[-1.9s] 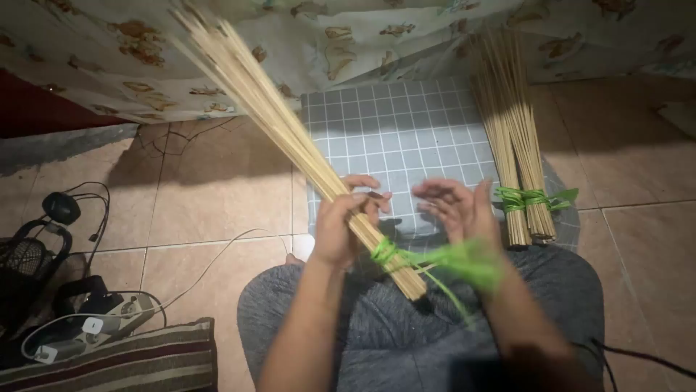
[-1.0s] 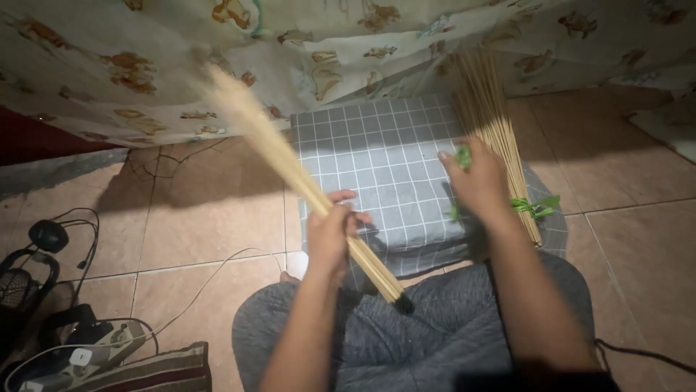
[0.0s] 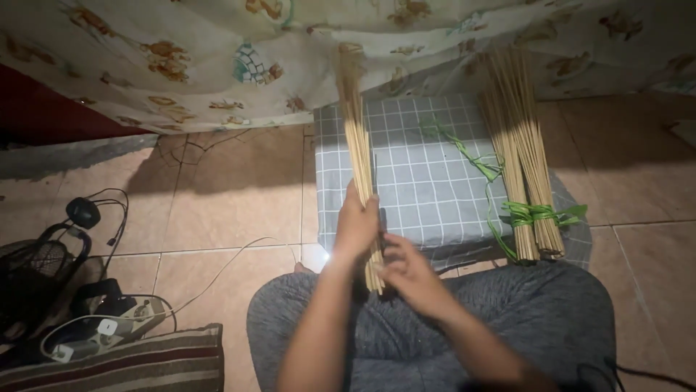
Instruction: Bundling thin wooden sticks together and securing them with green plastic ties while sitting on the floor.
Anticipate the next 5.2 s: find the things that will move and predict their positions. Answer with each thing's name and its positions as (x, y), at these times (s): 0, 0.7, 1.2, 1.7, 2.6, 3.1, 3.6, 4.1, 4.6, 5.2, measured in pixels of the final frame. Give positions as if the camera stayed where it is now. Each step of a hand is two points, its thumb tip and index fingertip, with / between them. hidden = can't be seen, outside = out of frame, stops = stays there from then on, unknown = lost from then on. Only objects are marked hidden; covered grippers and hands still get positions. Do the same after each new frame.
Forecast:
bundle of thin wooden sticks: (360, 174) (360, 178) (360, 178) (380, 170) (381, 162) stops
bundle of thin wooden sticks: (531, 161) (531, 161) (531, 161) (531, 161) (572, 178) (339, 157) (350, 174) (349, 169) (369, 183) (339, 169)
green plastic tie: (544, 213) (544, 213) (544, 213) (544, 213) (607, 249) (415, 263) (395, 262) (390, 266) (393, 272) (404, 281)
left hand: (371, 201)/(360, 177) (368, 204)/(339, 186) (358, 205)/(341, 195) (368, 207)/(348, 189) (386, 205)/(370, 189) (396, 201)/(405, 181) (385, 197)/(383, 193) (383, 194)/(381, 187) (392, 199)/(395, 193) (382, 219)/(391, 201)
right hand: (381, 273)/(384, 237) (389, 255)/(404, 222) (384, 263)/(388, 233) (585, 217)/(596, 206) (592, 264)/(644, 201) (419, 282)/(415, 237) (415, 265)/(410, 256) (410, 262)/(403, 261) (410, 270)/(400, 273) (437, 310)/(437, 303)

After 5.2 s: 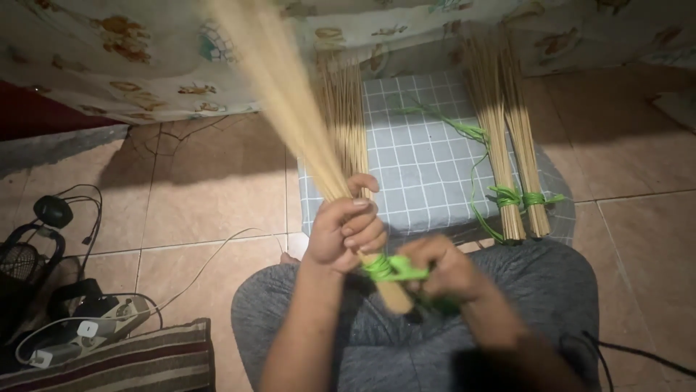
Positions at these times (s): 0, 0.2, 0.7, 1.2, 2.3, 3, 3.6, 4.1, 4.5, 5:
bundle of thin wooden sticks: (315, 152) (308, 155) (290, 166) (329, 149) (336, 158) (366, 152) (356, 160) (355, 162) (346, 162) (337, 158)
green plastic tie: (386, 268) (383, 265) (366, 235) (403, 268) (443, 119) stops
left hand: (363, 204)/(371, 184) (355, 199)/(365, 176) (329, 177)/(326, 169) (400, 202)/(407, 191) (382, 189)/(387, 179) (351, 192)/(328, 177) (349, 194)/(330, 186) (354, 193)/(330, 183) (353, 196)/(330, 183) (345, 196)/(327, 180)
right hand: (422, 293)/(422, 287) (423, 295)/(429, 287) (420, 258)/(438, 273) (378, 262)/(384, 259) (394, 238)/(403, 193) (364, 213)/(386, 172) (377, 209)/(386, 188) (375, 200)/(382, 176) (362, 205)/(361, 185) (360, 207)/(352, 187)

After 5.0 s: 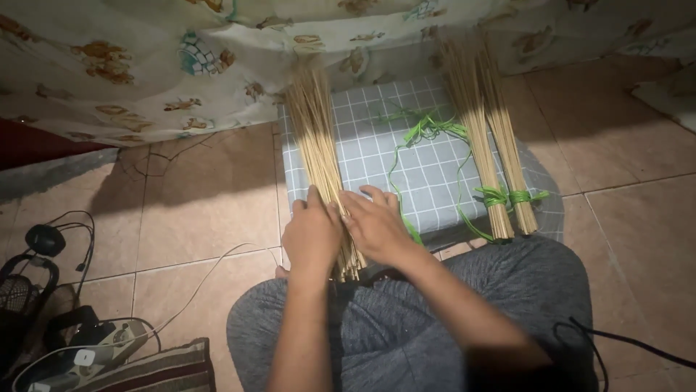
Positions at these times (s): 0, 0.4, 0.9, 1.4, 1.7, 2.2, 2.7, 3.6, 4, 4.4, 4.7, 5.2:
bundle of thin wooden sticks: (477, 144) (477, 144) (475, 139) (515, 130) (449, 153) (288, 154) (301, 165) (308, 181) (297, 177) (278, 167) (279, 164) (206, 182)
green plastic tie: (493, 197) (493, 197) (481, 191) (532, 194) (501, 237) (379, 237) (374, 253) (364, 266) (350, 267) (378, 264) (389, 257) (476, 121)
left hand: (331, 206)/(313, 192) (363, 198)/(332, 177) (362, 194)/(327, 167) (368, 200)/(330, 170) (385, 190)/(374, 168) (349, 177)/(337, 178) (346, 182)/(344, 184) (337, 188)/(337, 182) (339, 190)/(338, 179) (347, 194)/(348, 179) (352, 192)/(353, 187) (281, 183)/(277, 170)
right hand: (347, 217)/(338, 196) (362, 222)/(361, 208) (475, 187)/(499, 163) (525, 192)/(542, 152) (498, 211)/(476, 179) (382, 267)/(385, 195) (381, 262)/(394, 187) (395, 235)/(384, 233) (424, 197)/(393, 203) (437, 178)/(394, 190) (371, 271)/(375, 262) (449, 124)/(460, 116)

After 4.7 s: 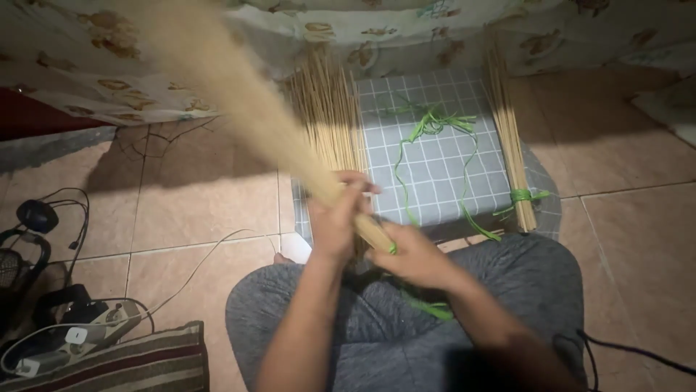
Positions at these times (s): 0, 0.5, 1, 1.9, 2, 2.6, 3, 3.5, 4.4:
bundle of thin wooden sticks: (288, 152) (213, 166) (294, 138) (355, 150) (353, 152) (351, 155) (353, 156) hidden hidden
bundle of thin wooden sticks: (508, 137) (508, 137) (508, 137) (508, 137) (508, 137) (508, 137) (508, 137) (509, 137) (378, 130)
green plastic tie: (391, 252) (486, 120) (470, 143) stops
green plastic tie: (521, 195) (521, 195) (521, 195) (521, 195) (521, 195) (521, 195) (521, 195) (521, 195) (448, 226)
left hand: (361, 184)/(361, 179) (289, 171)/(286, 158) (366, 176)/(372, 164) (357, 173)/(333, 158) (356, 183)/(327, 163) (352, 194)/(325, 170) (354, 194)/(327, 170) (336, 179)/(335, 162) (387, 188)/(380, 164)
right hand: (373, 264)/(377, 256) (459, 122)/(470, 115) (361, 262)/(377, 202) (365, 220)/(388, 181) (370, 219)/(387, 184) (385, 201)/(382, 183) (386, 202)/(389, 182) (505, 199)/(525, 185) (419, 237)/(427, 201)

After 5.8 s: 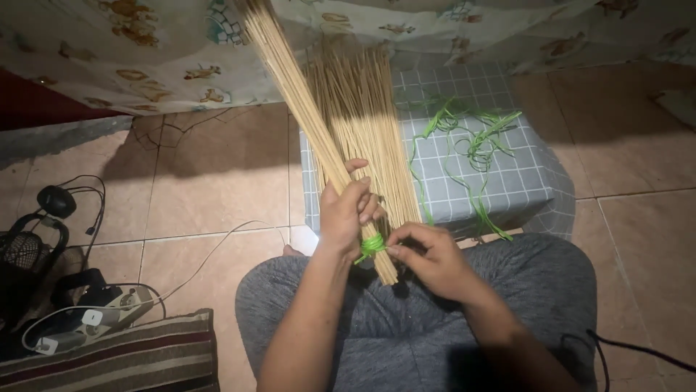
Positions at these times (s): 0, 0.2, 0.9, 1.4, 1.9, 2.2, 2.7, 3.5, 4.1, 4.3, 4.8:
bundle of thin wooden sticks: (321, 144) (323, 148) (314, 141) (313, 140) (317, 148) (318, 148) (355, 158) (340, 156) (336, 155) (332, 152) (329, 145)
green plastic tie: (372, 245) (374, 250) (372, 244) (375, 246) (374, 248) (375, 248) (380, 256) (379, 250) (377, 249) (381, 245) (386, 245)
left hand: (364, 181)/(367, 162) (366, 183)/(368, 162) (361, 185)/(360, 162) (363, 184)/(362, 163) (360, 186)/(361, 166) (361, 187)/(360, 169) (389, 184)/(390, 167) (371, 177)/(374, 164) stops
right hand: (390, 251)/(387, 248) (390, 251)/(385, 252) (390, 252)/(384, 253) (393, 242)/(385, 243) (386, 249)/(382, 250) (388, 252)/(382, 253) (395, 258)/(389, 262) (395, 251)/(391, 255) (390, 265)/(388, 259) (393, 250)/(392, 252) (397, 256)/(401, 259)

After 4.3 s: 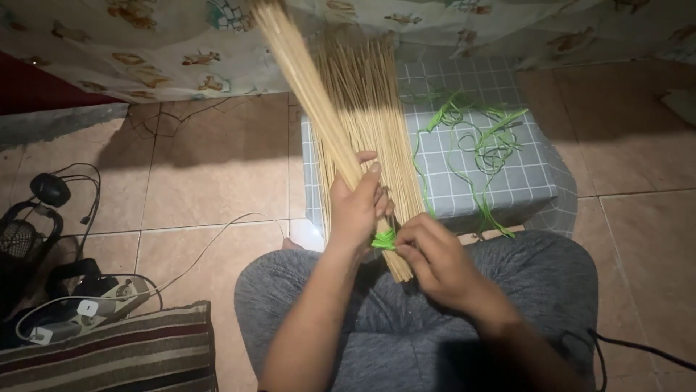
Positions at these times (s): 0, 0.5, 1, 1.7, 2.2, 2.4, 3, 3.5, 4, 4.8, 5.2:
bundle of thin wooden sticks: (336, 144) (333, 137) (320, 132) (330, 143) (215, 155) (210, 150) (348, 130) (377, 143) (354, 133) (354, 140) (359, 142)
green plastic tie: (384, 240) (389, 240) (383, 235) (396, 242) (427, 247) (499, 172) (467, 135) stops
left hand: (373, 168)/(376, 155) (377, 169)/(375, 154) (364, 160)/(364, 148) (373, 164)/(374, 161) (306, 161)/(305, 171) (293, 160)/(300, 163) (400, 172)/(405, 192) (404, 185)/(405, 172) (381, 160)/(347, 149) (381, 161)/(347, 138) (367, 179)/(353, 174)
right hand: (396, 245)/(395, 247) (400, 251)/(404, 255) (394, 252)/(394, 237) (433, 209)/(405, 201) (416, 259)/(410, 252) (471, 170)/(474, 164) (378, 252)/(382, 217) (394, 252)/(391, 213) (474, 189)/(485, 171) (470, 183)/(481, 167) (418, 211)/(422, 190)

